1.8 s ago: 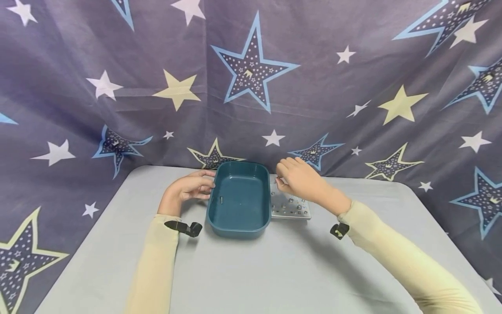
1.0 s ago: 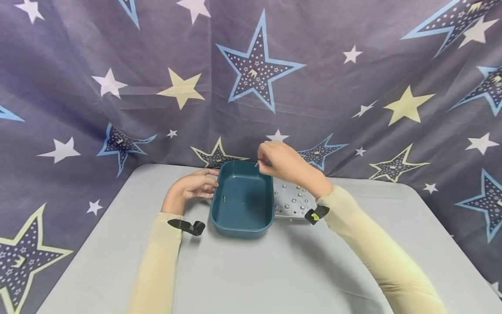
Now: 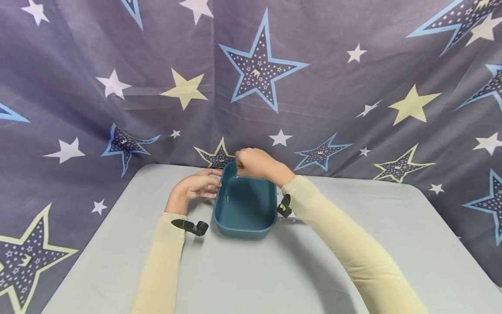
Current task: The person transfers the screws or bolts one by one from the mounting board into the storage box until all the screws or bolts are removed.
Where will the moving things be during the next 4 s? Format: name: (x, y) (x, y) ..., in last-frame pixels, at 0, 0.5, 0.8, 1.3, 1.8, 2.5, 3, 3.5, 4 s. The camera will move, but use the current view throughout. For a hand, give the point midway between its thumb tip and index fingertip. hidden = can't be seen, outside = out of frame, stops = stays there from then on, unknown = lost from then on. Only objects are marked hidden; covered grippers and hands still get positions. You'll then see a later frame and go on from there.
small metal screw: (237, 176) (233, 185) (233, 191) (234, 196) stops
right hand: (237, 169) (231, 178) (230, 183) (228, 189) (229, 191) (226, 191) (227, 188) (230, 179) (240, 175)

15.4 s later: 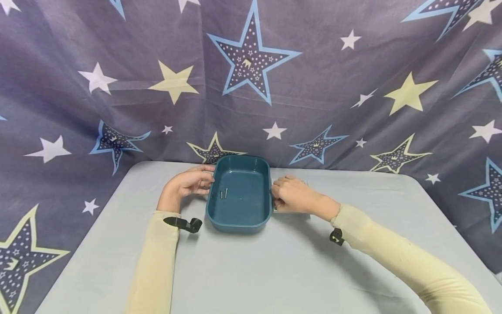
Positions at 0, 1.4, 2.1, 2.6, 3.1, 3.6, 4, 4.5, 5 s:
small metal screw: (275, 201) (276, 201) (275, 201) (276, 202) (275, 201) (276, 199) (278, 193) (279, 186) (276, 179)
right hand: (274, 199) (276, 200) (272, 195) (270, 195) (271, 195) (273, 191) (275, 188) (274, 182) (271, 176)

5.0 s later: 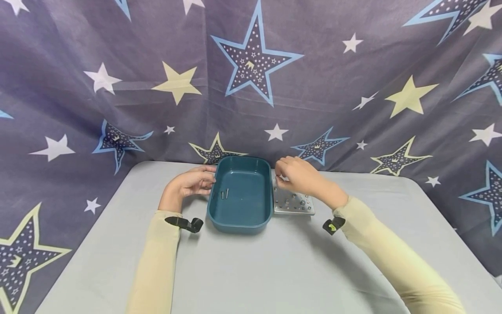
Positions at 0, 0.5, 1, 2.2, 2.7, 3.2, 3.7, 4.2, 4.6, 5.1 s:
small metal screw: (277, 180) (264, 174) (251, 172) (234, 183) (231, 187) (230, 191) stops
right hand: (272, 177) (261, 170) (248, 166) (231, 175) (227, 180) (226, 184) stops

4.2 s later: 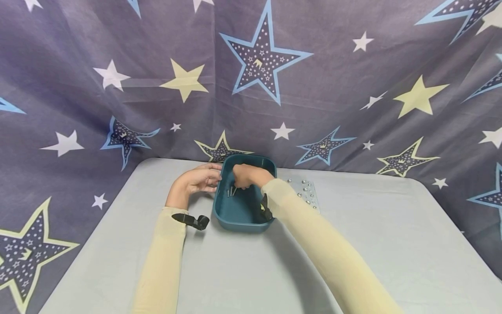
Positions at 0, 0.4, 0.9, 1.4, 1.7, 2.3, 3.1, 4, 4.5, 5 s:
right hand: (232, 185) (232, 186) (232, 186) (232, 186) (232, 186) (234, 175) (284, 180) (305, 201) (309, 207) (310, 207)

